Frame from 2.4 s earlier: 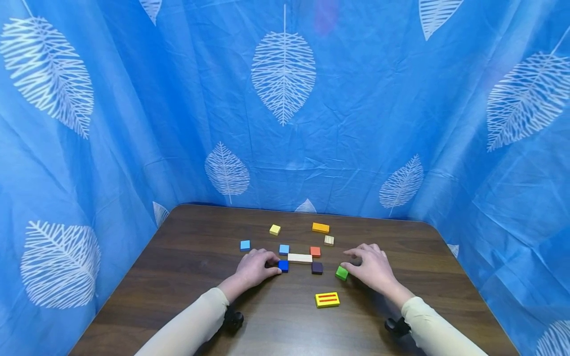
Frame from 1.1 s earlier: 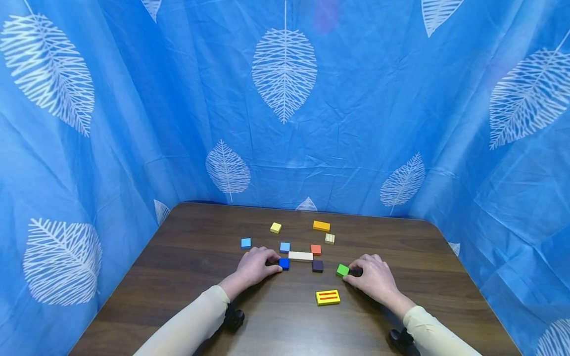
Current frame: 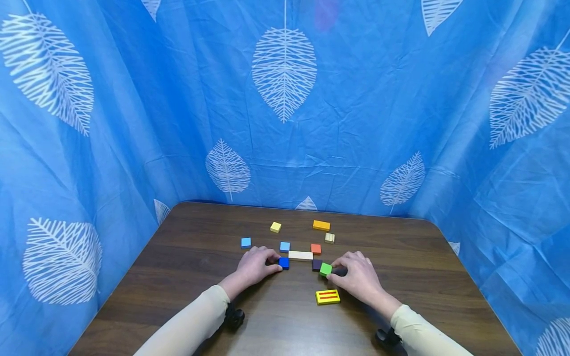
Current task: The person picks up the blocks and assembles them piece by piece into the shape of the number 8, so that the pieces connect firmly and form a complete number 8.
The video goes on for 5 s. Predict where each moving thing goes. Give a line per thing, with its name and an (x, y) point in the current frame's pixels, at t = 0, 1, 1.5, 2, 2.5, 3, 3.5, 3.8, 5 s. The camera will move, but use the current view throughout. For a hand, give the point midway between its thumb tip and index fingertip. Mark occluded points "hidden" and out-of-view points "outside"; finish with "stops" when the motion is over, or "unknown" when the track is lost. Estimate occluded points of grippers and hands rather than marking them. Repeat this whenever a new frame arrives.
green square block: (326, 270) (317, 277) stops
left hand: (282, 266) (282, 266) (282, 266) (283, 265) (282, 266) (283, 265) (283, 265) (282, 265) (243, 242)

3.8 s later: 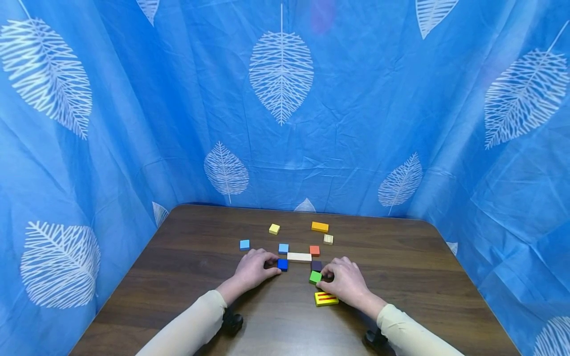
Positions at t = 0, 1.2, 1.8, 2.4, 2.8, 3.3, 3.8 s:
light blue square block: (244, 244) (245, 245) (245, 244) (245, 247) (251, 251) (270, 260) (281, 279)
left hand: (281, 267) (242, 244) (243, 246) (243, 250) (248, 253) (267, 263) (279, 282)

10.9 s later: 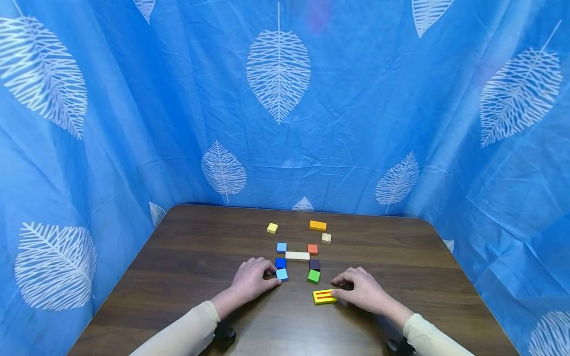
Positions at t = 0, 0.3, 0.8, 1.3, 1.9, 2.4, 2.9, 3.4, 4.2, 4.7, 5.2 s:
yellow rectangular block with red stripes: (325, 297) (325, 297) (325, 296) (324, 296) (305, 286) (296, 287) stops
right hand: (333, 291) (334, 298) (335, 300) (335, 299) (316, 291) (306, 291) (303, 290) unknown

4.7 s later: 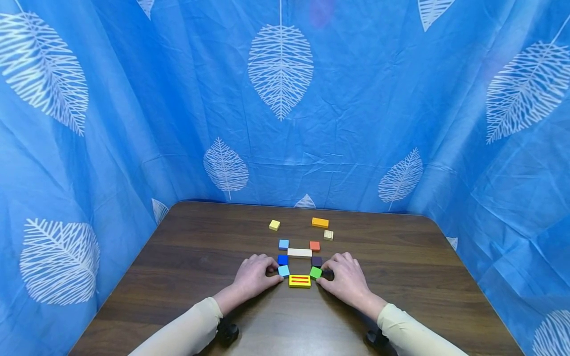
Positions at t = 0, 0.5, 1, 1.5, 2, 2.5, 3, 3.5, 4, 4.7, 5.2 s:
left hand: (282, 276) (282, 276) (282, 276) (282, 276) (280, 275) (272, 252) (270, 237) (275, 239) (282, 244) stops
right hand: (322, 277) (322, 278) (322, 278) (321, 278) (323, 277) (332, 259) (340, 239) (339, 234) stops

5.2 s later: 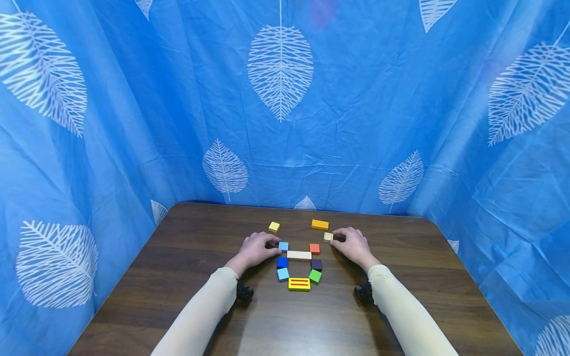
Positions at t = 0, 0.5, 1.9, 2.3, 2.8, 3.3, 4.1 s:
cream square block: (329, 236) (329, 237) (330, 237) (330, 237) (324, 236) (315, 238) (313, 239)
right hand: (335, 238) (335, 238) (336, 239) (337, 240) (330, 237) (320, 238) (318, 239)

